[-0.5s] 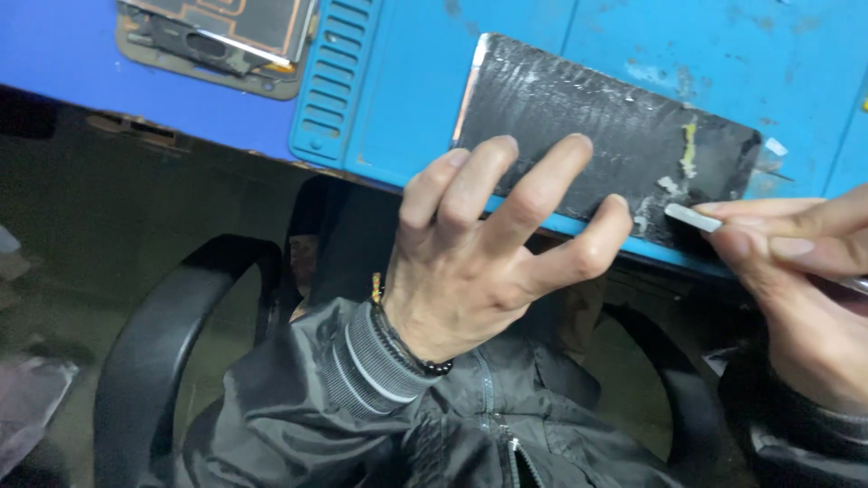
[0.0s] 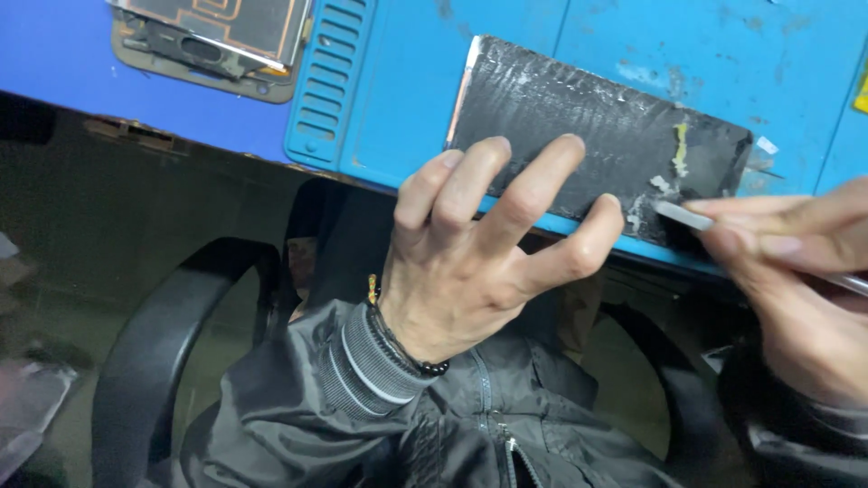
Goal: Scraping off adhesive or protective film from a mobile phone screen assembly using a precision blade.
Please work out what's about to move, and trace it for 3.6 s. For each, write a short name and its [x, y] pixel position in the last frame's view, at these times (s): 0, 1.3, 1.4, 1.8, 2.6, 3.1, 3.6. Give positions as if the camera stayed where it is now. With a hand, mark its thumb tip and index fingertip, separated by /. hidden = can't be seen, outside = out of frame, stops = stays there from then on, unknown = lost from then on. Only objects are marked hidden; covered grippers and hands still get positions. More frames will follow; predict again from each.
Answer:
metal precision blade knife: [689, 217] [673, 208] [676, 208] [680, 206] [672, 204] [673, 201] [678, 198]
left hand: [573, 193]/[604, 197] [576, 195]/[604, 195] [573, 195]/[604, 195] [572, 192]/[603, 195] [566, 190]/[610, 193] [561, 186]/[610, 195] [555, 188]/[612, 195]
right hand: [727, 239]/[781, 255] [712, 226]/[767, 239] [715, 230]/[761, 239] [720, 215]/[768, 232] [701, 220]/[768, 232] [701, 214]/[770, 232] [705, 215]/[776, 231]

